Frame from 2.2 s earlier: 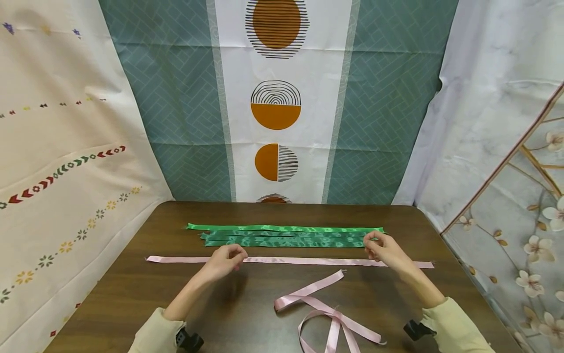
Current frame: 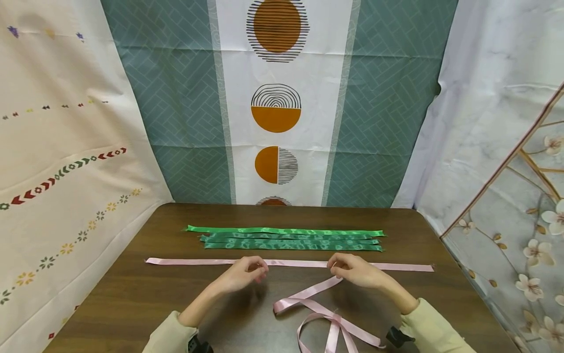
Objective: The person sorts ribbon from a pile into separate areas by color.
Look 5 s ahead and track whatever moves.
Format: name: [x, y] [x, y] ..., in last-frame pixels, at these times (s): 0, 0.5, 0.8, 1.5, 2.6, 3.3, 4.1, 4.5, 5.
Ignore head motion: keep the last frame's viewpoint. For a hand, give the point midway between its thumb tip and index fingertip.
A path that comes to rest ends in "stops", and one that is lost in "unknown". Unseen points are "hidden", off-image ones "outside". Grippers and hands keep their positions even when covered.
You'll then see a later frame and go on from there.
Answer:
pink satin ribbon: [297, 298] [297, 298] [297, 298] [299, 298] [299, 274] [288, 275] [288, 272] [283, 274] [281, 277]
left hand: [264, 271] [269, 274] [274, 276] [286, 306] [291, 274] [246, 282] [222, 282] [202, 283] [194, 284]
right hand: [327, 270] [322, 275] [317, 277] [310, 294] [303, 274] [329, 272] [351, 265] [354, 266] [357, 274]

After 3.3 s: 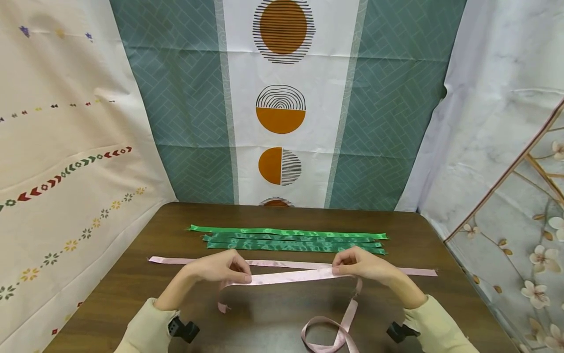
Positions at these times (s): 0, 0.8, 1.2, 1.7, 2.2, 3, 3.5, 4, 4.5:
left hand: [248, 283] [224, 282] [204, 282] [196, 283] [201, 275] [204, 267] [202, 262] [209, 258] [217, 258]
right hand: [332, 274] [354, 267] [357, 269] [360, 277] [367, 279] [375, 274] [377, 270] [374, 259] [371, 255]

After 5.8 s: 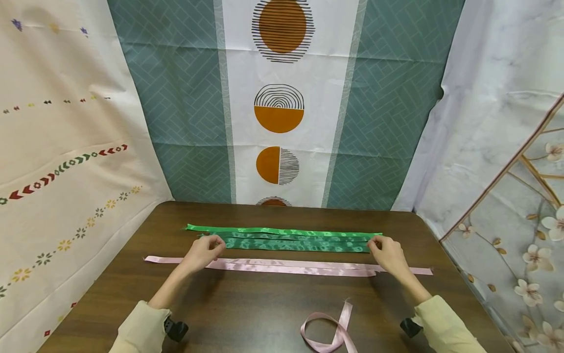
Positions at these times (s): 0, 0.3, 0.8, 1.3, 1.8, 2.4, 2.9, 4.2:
left hand: [221, 248] [221, 247] [222, 247] [222, 246] [225, 247] [229, 249] [229, 249] [236, 254]
right hand: [367, 246] [366, 246] [365, 244] [359, 244] [353, 246] [349, 248] [348, 250] [344, 257]

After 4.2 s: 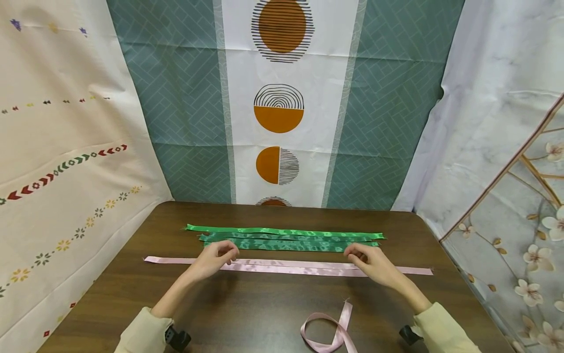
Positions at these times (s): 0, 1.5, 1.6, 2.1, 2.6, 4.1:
pink satin ribbon: [310, 317] [310, 317] [310, 317] [310, 317] [310, 310] [285, 280]
left hand: [235, 254] [257, 279] [260, 282] [274, 302] [296, 305] [221, 280]
right hand: [344, 257] [335, 279] [334, 282] [325, 309] [320, 305] [343, 282]

